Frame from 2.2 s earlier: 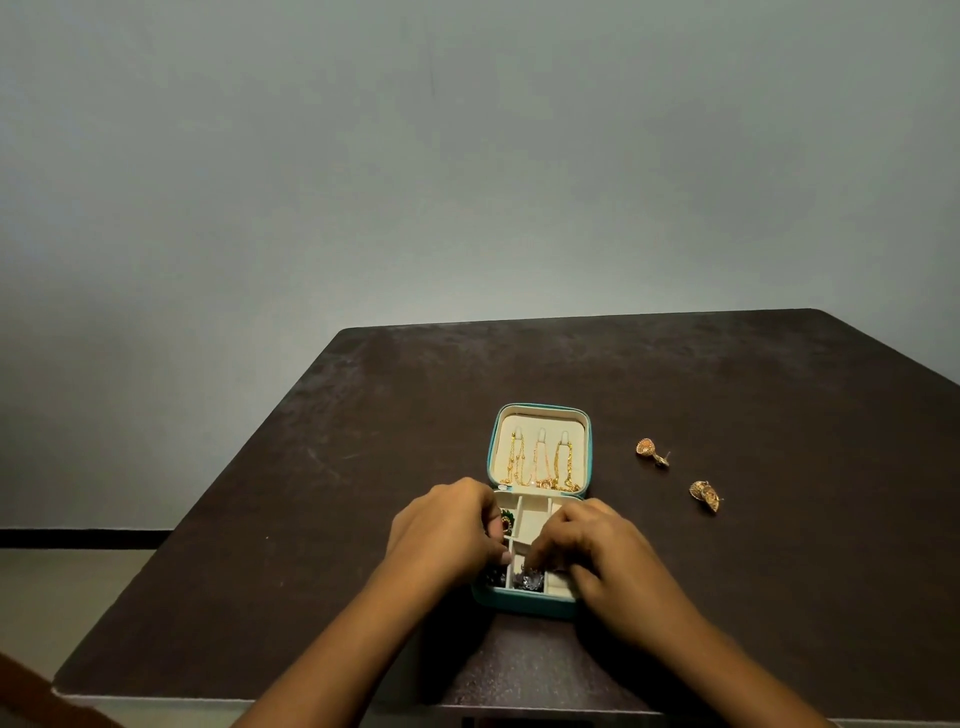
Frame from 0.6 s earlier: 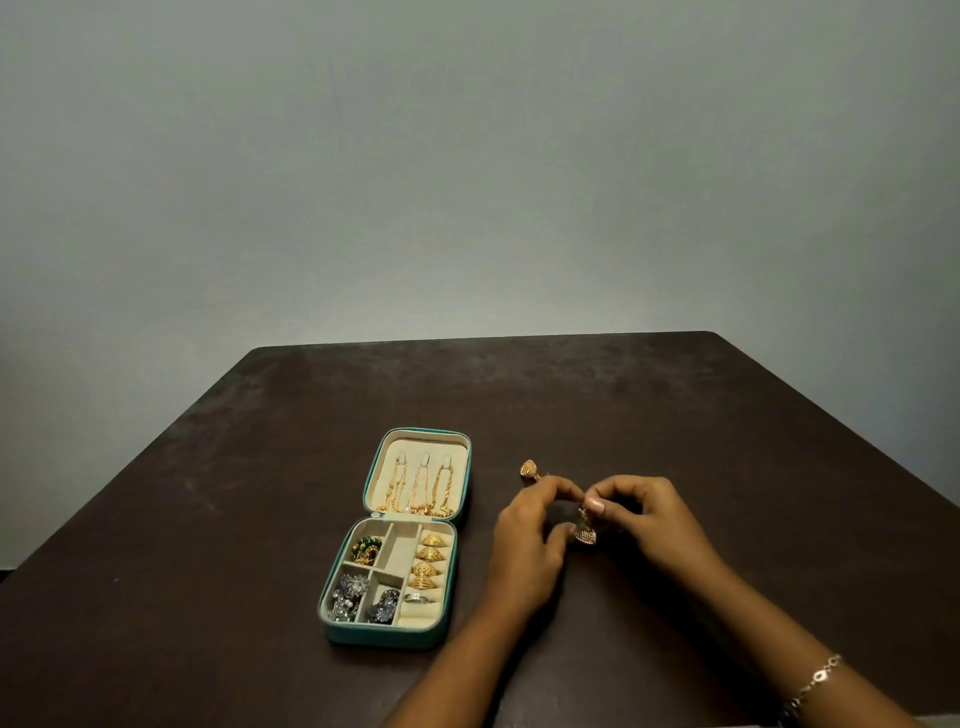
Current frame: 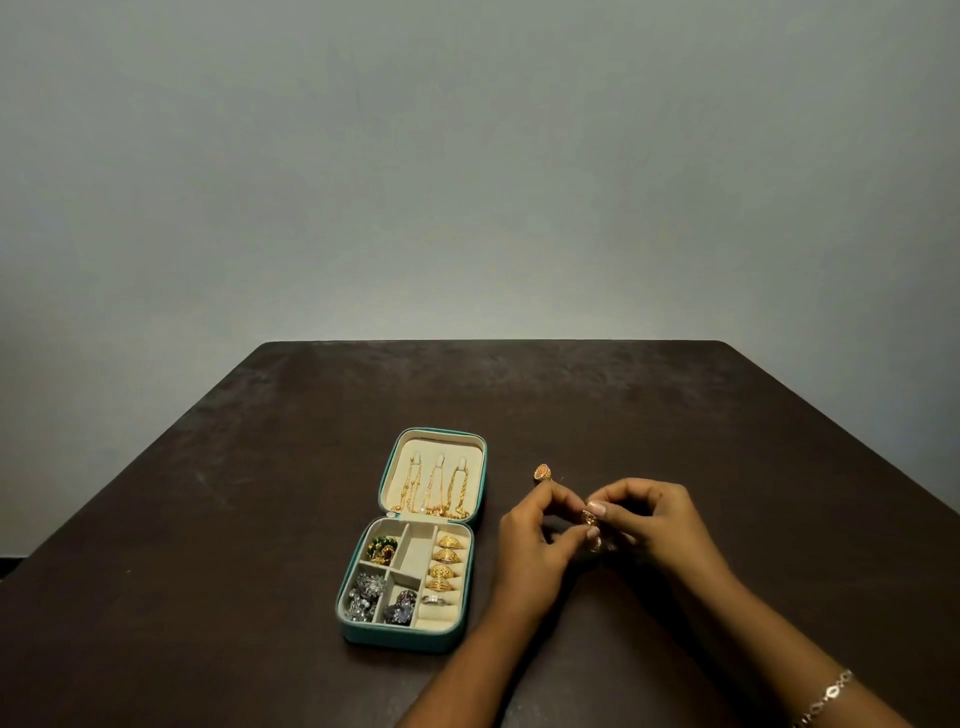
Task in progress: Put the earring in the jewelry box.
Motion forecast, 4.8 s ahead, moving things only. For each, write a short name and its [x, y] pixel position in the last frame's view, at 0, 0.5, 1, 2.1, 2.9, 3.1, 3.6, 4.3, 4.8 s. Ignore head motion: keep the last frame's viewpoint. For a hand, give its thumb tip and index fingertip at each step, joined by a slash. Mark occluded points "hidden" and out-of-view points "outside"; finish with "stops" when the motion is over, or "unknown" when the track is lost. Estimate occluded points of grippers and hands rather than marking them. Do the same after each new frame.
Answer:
gold bell-shaped earring: [593, 528] [570, 526] [559, 510] [550, 504] [351, 492] [332, 511] [337, 513] [343, 516] [347, 515]
gold bell-shaped earring: [542, 473] [545, 472] [545, 475] [565, 510] [488, 523] [437, 529] [411, 552] [419, 548] [421, 555]
left hand: [595, 528]/[591, 517] [572, 521]/[573, 507] [563, 509]/[564, 500] [557, 505]/[561, 499] [358, 494]/[360, 479] [338, 515]/[336, 502] [341, 518]/[336, 505] [348, 519]/[344, 506] [356, 518]/[352, 506]
right hand: [591, 504]/[585, 509] [566, 487]/[550, 473] [565, 485]/[557, 484] [573, 496]/[565, 497] [495, 491]/[484, 495] [442, 498]/[431, 504] [407, 523]/[398, 527] [409, 503]/[409, 504] [411, 505]/[413, 504]

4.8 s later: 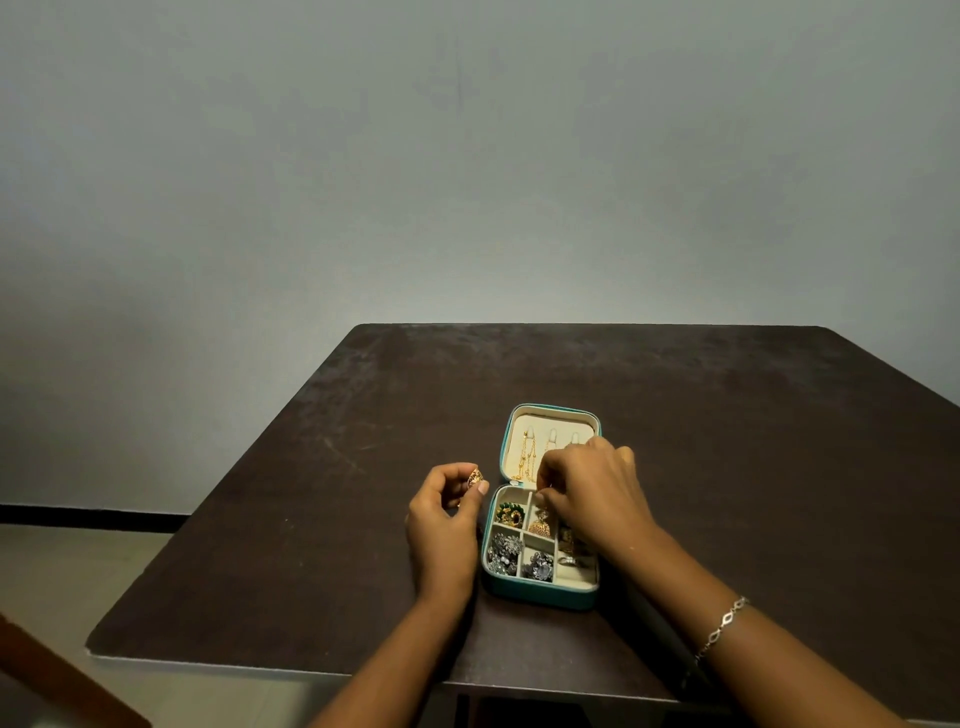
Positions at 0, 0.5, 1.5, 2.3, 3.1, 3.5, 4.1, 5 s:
teal jewelry box: [542, 522] [542, 522] [542, 522] [542, 522] [542, 522] [542, 522] [542, 522] [575, 521]
gold bell-shaped earring: [473, 480] [510, 484] [566, 495] [542, 511] [549, 502] [542, 509] [622, 506] [622, 506]
left hand: [482, 483]/[482, 471] [535, 474]/[527, 430] [552, 503]/[540, 486] [528, 498]/[536, 492] [530, 493]/[533, 486] [518, 489]/[528, 481] [501, 494]/[527, 481] [504, 498]/[528, 476]
right hand: [533, 475]/[533, 474] [526, 468]/[520, 462] [569, 482]/[562, 477] [556, 506]/[544, 502] [568, 494]/[553, 493] [558, 513]/[543, 508] [573, 500]/[546, 490] [615, 512]/[593, 471]

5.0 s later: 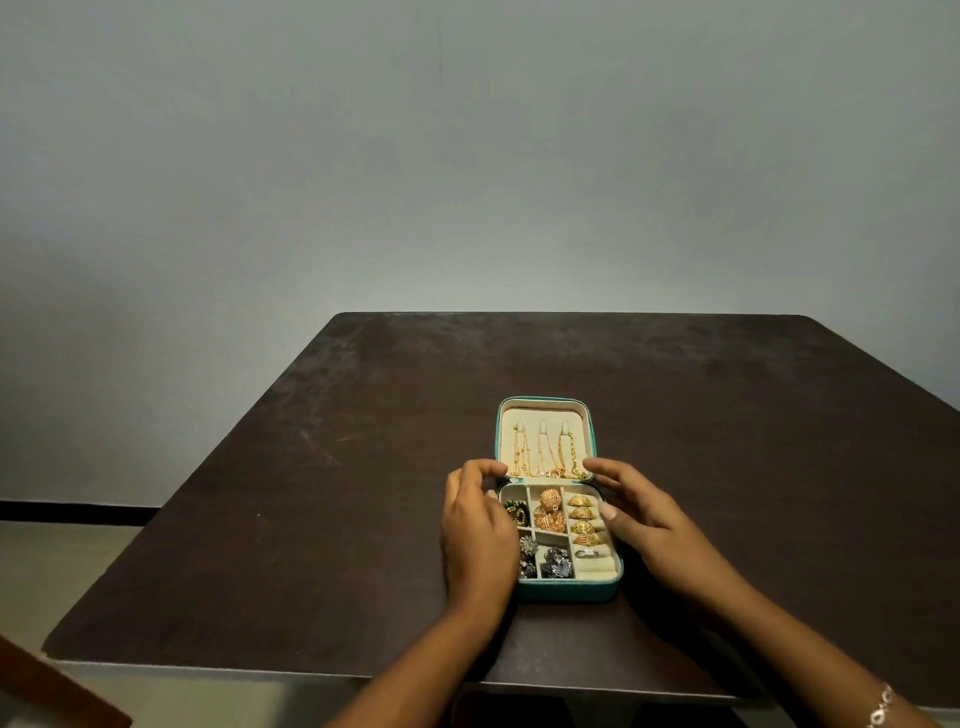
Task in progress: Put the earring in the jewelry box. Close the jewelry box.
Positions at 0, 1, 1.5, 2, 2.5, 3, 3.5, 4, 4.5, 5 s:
teal jewelry box: [554, 513] [605, 508] [605, 508] [606, 506] [621, 457] [612, 435] [617, 433] [616, 436] [619, 436] [622, 456]
left hand: [484, 490]/[508, 468] [578, 505]/[570, 466] [588, 500]/[568, 467] [538, 427]/[568, 440] [564, 385]/[599, 394] [562, 392]/[572, 380] [550, 367]/[570, 377] [559, 366]/[583, 378] [540, 367]/[582, 377] [545, 367]/[589, 389]
right hand: [594, 503]/[573, 462] [662, 579]/[640, 500] [662, 571]/[626, 477] [719, 445]/[658, 434] [711, 391]/[655, 395] [712, 374]/[661, 373] [674, 381]/[651, 373] [673, 503]/[661, 382] [673, 496]/[656, 381] [683, 514]/[632, 422]

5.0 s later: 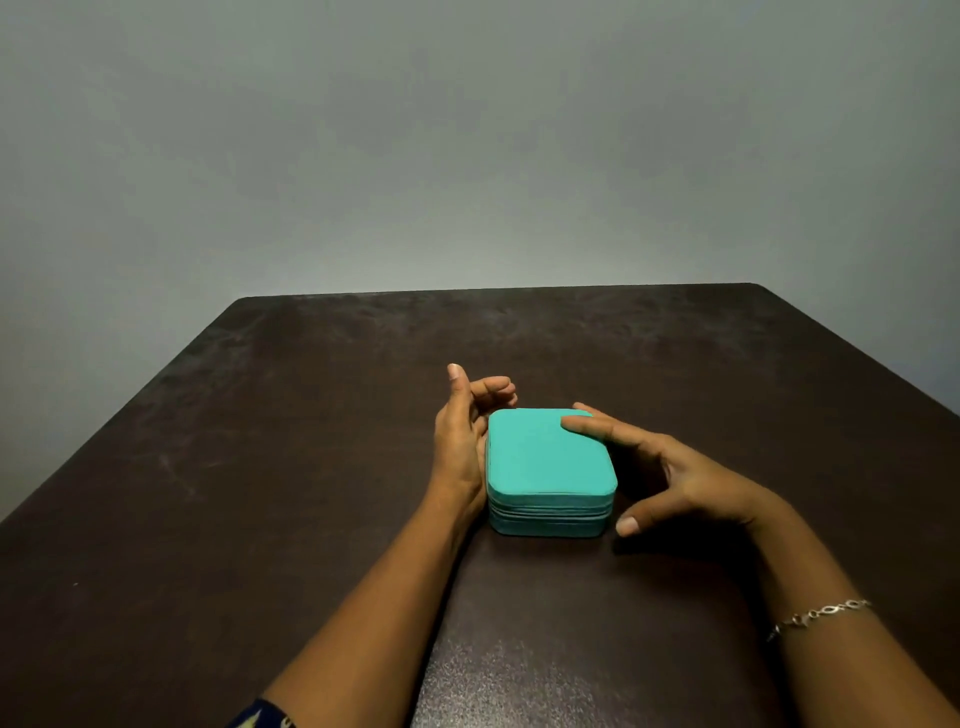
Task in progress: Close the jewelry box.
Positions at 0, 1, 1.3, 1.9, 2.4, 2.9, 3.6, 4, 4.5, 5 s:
left hand: [456, 364]/[511, 387] [486, 426]/[507, 426] [474, 432]/[483, 427] [484, 529]/[488, 527] [477, 447]/[480, 441] [548, 466]/[517, 405] [569, 492]/[521, 411] stops
right hand: [617, 542]/[560, 427] [572, 538]/[553, 411] [572, 533]/[555, 413] [574, 533]/[558, 413] [567, 514]/[613, 401] [522, 532]/[542, 508] [554, 527]/[557, 545] [613, 519]/[614, 528] [658, 488]/[658, 495] [632, 422]/[631, 430]

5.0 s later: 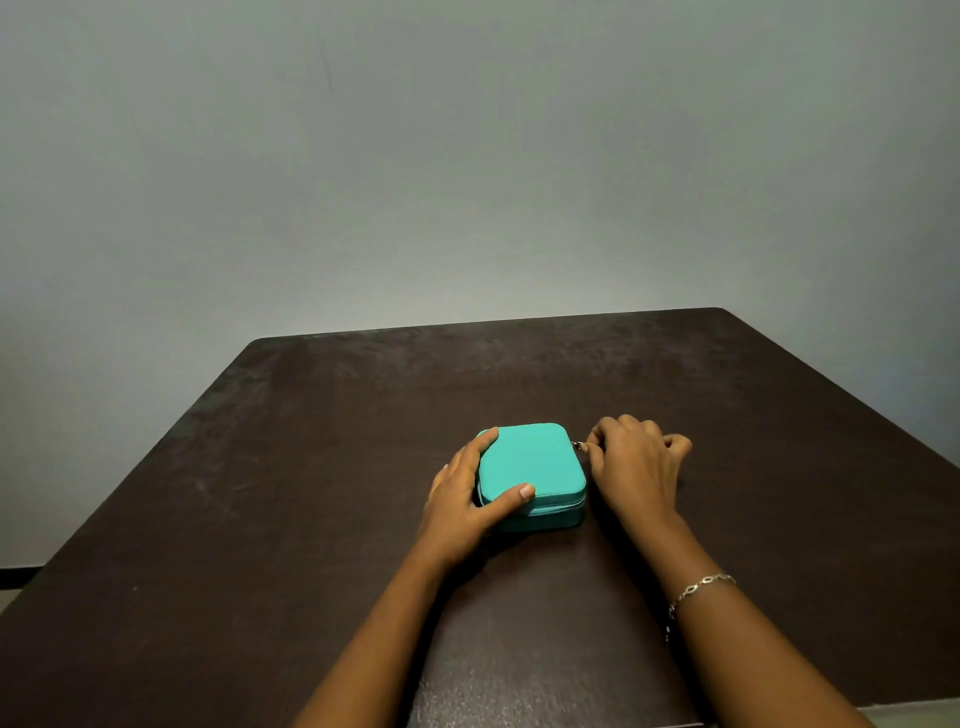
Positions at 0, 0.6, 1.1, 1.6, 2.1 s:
teal jewelry box: [534, 474] [534, 478] [533, 475] [524, 393] [519, 395]
left hand: [534, 486]/[502, 428] [536, 491]/[506, 428] [480, 455]/[513, 465] [498, 377]/[504, 384] [513, 423]/[470, 398]
right hand: [594, 432]/[594, 438] [564, 426]/[562, 421] [580, 451]/[541, 460] [570, 359]/[538, 371] [543, 408]/[550, 387]

